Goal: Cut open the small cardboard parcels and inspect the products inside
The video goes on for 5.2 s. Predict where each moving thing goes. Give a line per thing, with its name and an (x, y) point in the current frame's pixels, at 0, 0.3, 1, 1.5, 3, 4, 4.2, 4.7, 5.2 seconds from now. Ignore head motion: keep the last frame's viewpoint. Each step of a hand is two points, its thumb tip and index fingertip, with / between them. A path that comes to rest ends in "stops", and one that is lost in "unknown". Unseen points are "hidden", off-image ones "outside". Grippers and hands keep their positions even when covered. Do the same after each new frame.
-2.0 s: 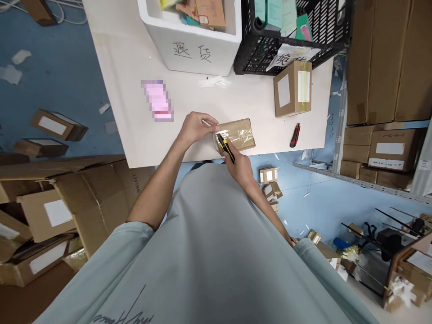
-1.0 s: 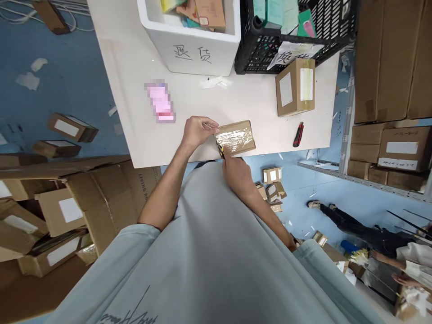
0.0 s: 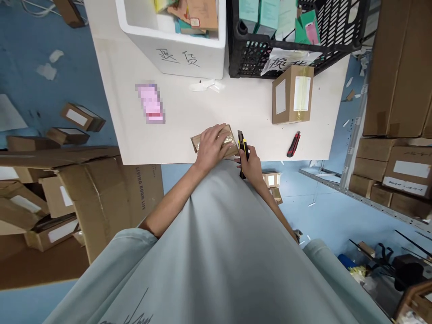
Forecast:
small taped cardboard parcel: (216, 142) (216, 142) (218, 143) (216, 143) (233, 140) (237, 141) stops
yellow and black utility knife: (243, 148) (243, 143) (242, 148) (248, 162) (264, 141) (232, 145) (231, 144) (228, 144) (263, 141)
left hand: (232, 144)/(233, 134) (232, 142)/(231, 134) (235, 142)/(236, 133) (230, 144)/(231, 134) (216, 148)/(211, 137) (219, 145)/(221, 138) (220, 144)/(221, 138) (221, 142)/(220, 138) (217, 146)/(219, 137)
right hand: (240, 149)/(240, 147) (242, 146)/(241, 138) (244, 157)/(245, 144) (249, 167)/(251, 156) (262, 139)/(259, 141) (232, 148)/(233, 143) (231, 147)/(232, 142) (239, 146)/(231, 141) (270, 145)/(264, 142)

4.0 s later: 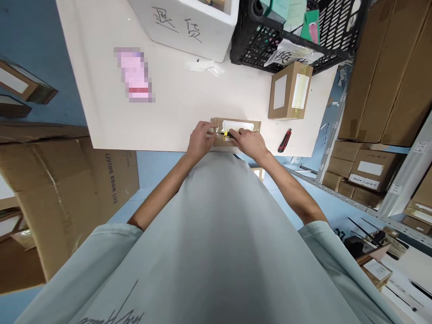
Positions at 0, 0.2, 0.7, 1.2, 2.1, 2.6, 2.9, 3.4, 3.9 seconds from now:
small taped cardboard parcel: (235, 132) (235, 132) (236, 131) (236, 132) (239, 133) (228, 134) (221, 134) (225, 130) (220, 135)
yellow and black utility knife: (231, 135) (229, 134) (227, 134) (261, 134) (270, 139) (273, 138) (256, 143) (253, 134) (244, 141)
left hand: (217, 135)/(218, 127) (218, 134)/(218, 127) (219, 131)/(217, 127) (214, 135)/(216, 126) (217, 135)/(220, 127) (205, 134)/(206, 125) (193, 133)/(193, 125) (204, 136)/(200, 129) (207, 122)/(205, 120)
right hand: (231, 139)/(232, 133) (230, 138)/(230, 132) (238, 137)/(229, 131) (269, 138)/(261, 135) (276, 142)/(271, 141) (266, 135)/(265, 136) (249, 138)/(248, 137) (243, 134)/(245, 135) (237, 143)/(241, 134)

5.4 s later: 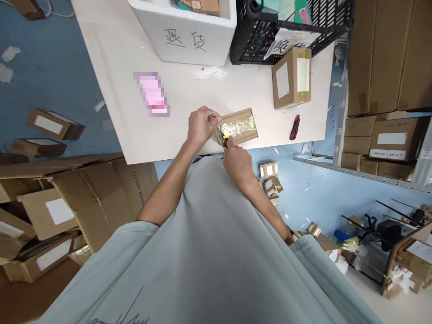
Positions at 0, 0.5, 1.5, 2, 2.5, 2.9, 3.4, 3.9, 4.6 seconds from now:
yellow and black utility knife: (226, 141) (252, 150) (294, 106) (307, 110) (315, 107) (320, 109) (324, 108) (325, 114) (324, 108)
left hand: (219, 118)/(220, 119) (218, 117)/(219, 116) (250, 129)/(253, 122) (252, 132)/(257, 129) (250, 137)/(257, 130) (251, 136)/(256, 128) (258, 142)/(258, 127) (257, 147)/(258, 129) (254, 142)/(256, 122)
right hand: (227, 149)/(231, 138) (243, 159)/(244, 148) (262, 132)/(262, 122) (266, 146)/(267, 138) (267, 145)/(266, 140) (269, 148)/(267, 139) (270, 145)/(269, 137) (274, 150)/(271, 142) (277, 137)/(278, 129)

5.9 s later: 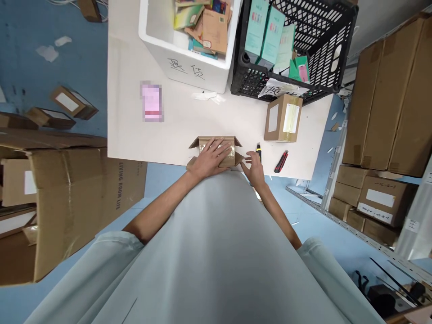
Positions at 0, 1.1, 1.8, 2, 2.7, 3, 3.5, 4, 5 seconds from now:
small taped cardboard parcel: (216, 152) (229, 142) (228, 140) (225, 140) (223, 143) (221, 147) (214, 150) (200, 150) (222, 146)
left hand: (229, 167)/(235, 149) (204, 129)/(215, 143) (202, 138)/(203, 143) (204, 149)/(202, 150) (208, 152)/(220, 146) (208, 154)/(216, 149) (201, 149)/(206, 145) (191, 144)/(201, 144) (214, 144)/(220, 138)
right hand: (241, 161)/(242, 153) (256, 148)/(256, 146) (242, 137)/(242, 132) (239, 132)/(240, 128) (240, 125)/(247, 121) (231, 138)/(230, 143) (240, 153)/(241, 147) (229, 151)/(236, 139) (224, 154)/(236, 136)

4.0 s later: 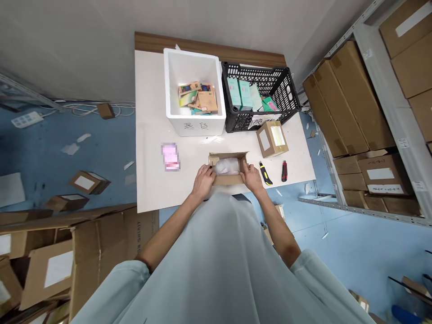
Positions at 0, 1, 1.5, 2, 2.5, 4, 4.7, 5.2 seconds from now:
small taped cardboard parcel: (228, 169) (242, 164) (240, 160) (240, 159) (240, 163) (279, 157) stops
white foam wrapping sleeve: (227, 167) (229, 165) (218, 167) (218, 167) hidden (252, 151) (254, 147) (250, 147)
left hand: (211, 176)/(217, 174) (228, 170)/(231, 165) (233, 166)/(234, 167) (232, 164)/(233, 165) unknown
right hand: (241, 172)/(243, 161) (237, 176)/(242, 159) (236, 175)/(241, 160) (236, 175)/(241, 160) (236, 175)/(241, 159) (266, 152)/(258, 157) (259, 154)/(259, 148) (258, 156)/(255, 151)

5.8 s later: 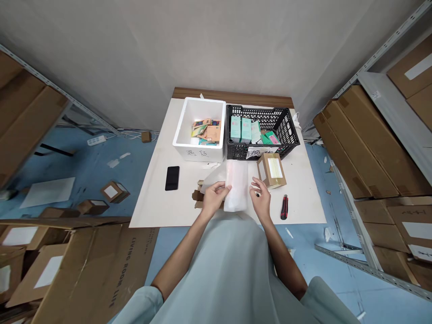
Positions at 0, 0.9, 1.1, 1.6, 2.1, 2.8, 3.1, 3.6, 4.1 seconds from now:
white foam wrapping sleeve: (235, 184) (240, 186) (237, 183) (242, 188) (240, 188) (232, 186) (231, 180) (222, 173) (222, 173)
flat peach product packet: (234, 180) (240, 182) (240, 180) (247, 185) (247, 185) (207, 183) (204, 177) (204, 169) (194, 169)
left hand: (232, 186)/(230, 186) (236, 187)/(232, 187) (240, 189)/(238, 186) (239, 190)/(235, 186) (232, 183)/(239, 186) (200, 184)/(199, 186) (196, 179)/(195, 182) (202, 178)/(205, 177) (173, 177)/(176, 171)
right hand: (248, 187)/(249, 180) (251, 183)/(251, 179) (243, 187)/(244, 181) (253, 185)/(249, 184) (252, 183)/(246, 184) (241, 186)/(235, 184) (224, 192)/(221, 186) (199, 178)/(203, 171) (197, 170)/(204, 170)

